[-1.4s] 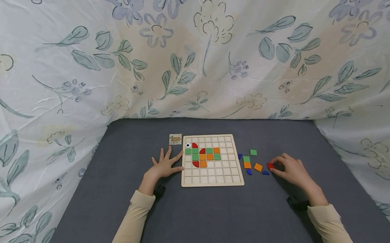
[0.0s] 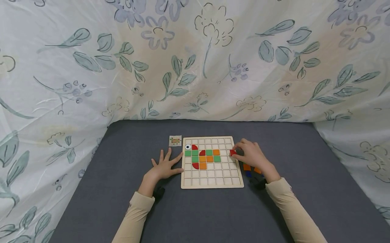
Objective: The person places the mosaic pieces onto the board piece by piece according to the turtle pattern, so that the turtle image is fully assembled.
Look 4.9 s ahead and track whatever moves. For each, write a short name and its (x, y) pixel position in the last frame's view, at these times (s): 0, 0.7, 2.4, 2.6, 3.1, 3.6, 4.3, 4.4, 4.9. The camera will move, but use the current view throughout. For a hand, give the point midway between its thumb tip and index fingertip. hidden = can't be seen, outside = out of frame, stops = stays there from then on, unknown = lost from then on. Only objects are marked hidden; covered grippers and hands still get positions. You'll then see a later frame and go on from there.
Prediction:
red quarter-circle tile: (233, 153) (223, 152) stops
green square tile: (253, 154) (253, 154) (253, 154) (253, 154) (253, 154) (253, 154) (240, 154) (237, 154) (224, 158)
right hand: (234, 155) (225, 153) (250, 154) (252, 155) (255, 156) (255, 155) (241, 155) (239, 155) (226, 159)

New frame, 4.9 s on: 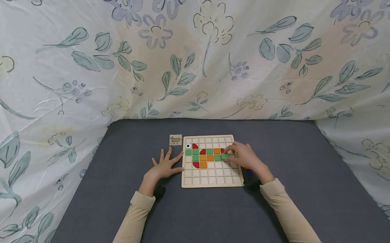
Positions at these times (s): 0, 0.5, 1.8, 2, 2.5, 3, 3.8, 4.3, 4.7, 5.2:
green square tile: (224, 157) (216, 161) (210, 165) stops
right hand: (226, 158) (217, 163) (212, 167) (213, 167) (222, 166) (233, 164) (250, 161) (259, 168) stops

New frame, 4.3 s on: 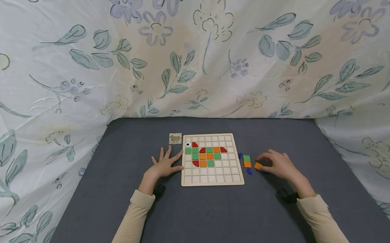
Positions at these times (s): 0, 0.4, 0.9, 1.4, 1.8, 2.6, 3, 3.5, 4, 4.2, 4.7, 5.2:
orange square tile: (258, 166) (259, 166) (257, 164) (248, 160) (239, 158) (226, 156) stops
right hand: (259, 166) (262, 169) (261, 166) (252, 162) (242, 159) (229, 156) (227, 157) (227, 157) (229, 157) (229, 157) (241, 155) (242, 156)

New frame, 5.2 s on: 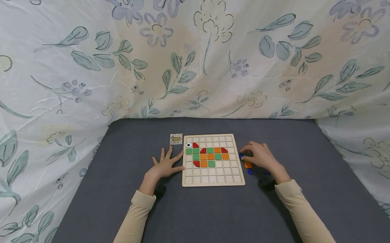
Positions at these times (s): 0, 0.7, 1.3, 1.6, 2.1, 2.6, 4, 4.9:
blue curved tile: (241, 156) (241, 152) (236, 153) (233, 155) stops
right hand: (242, 157) (242, 155) (237, 155) (233, 157) (235, 158) (235, 157) (248, 160) (250, 167)

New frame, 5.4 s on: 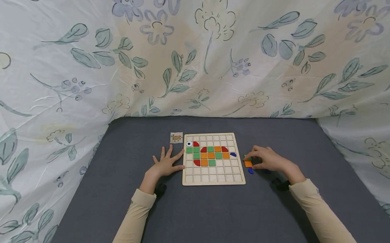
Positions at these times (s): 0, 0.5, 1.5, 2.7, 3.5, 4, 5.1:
orange square tile: (248, 164) (248, 163) (242, 160) (225, 162) (220, 164) stops
right hand: (250, 166) (249, 166) (243, 163) (225, 163) (222, 164) (223, 163) (244, 156)

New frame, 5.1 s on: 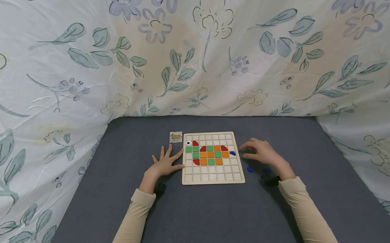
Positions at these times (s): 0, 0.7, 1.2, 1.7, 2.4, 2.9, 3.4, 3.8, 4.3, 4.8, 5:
green square tile: hidden (247, 156) (245, 154) (235, 156) (227, 160) stops
right hand: (243, 154) (252, 158) (249, 156) (239, 158) (231, 161) (230, 162) (238, 163) (247, 165) (251, 169) stops

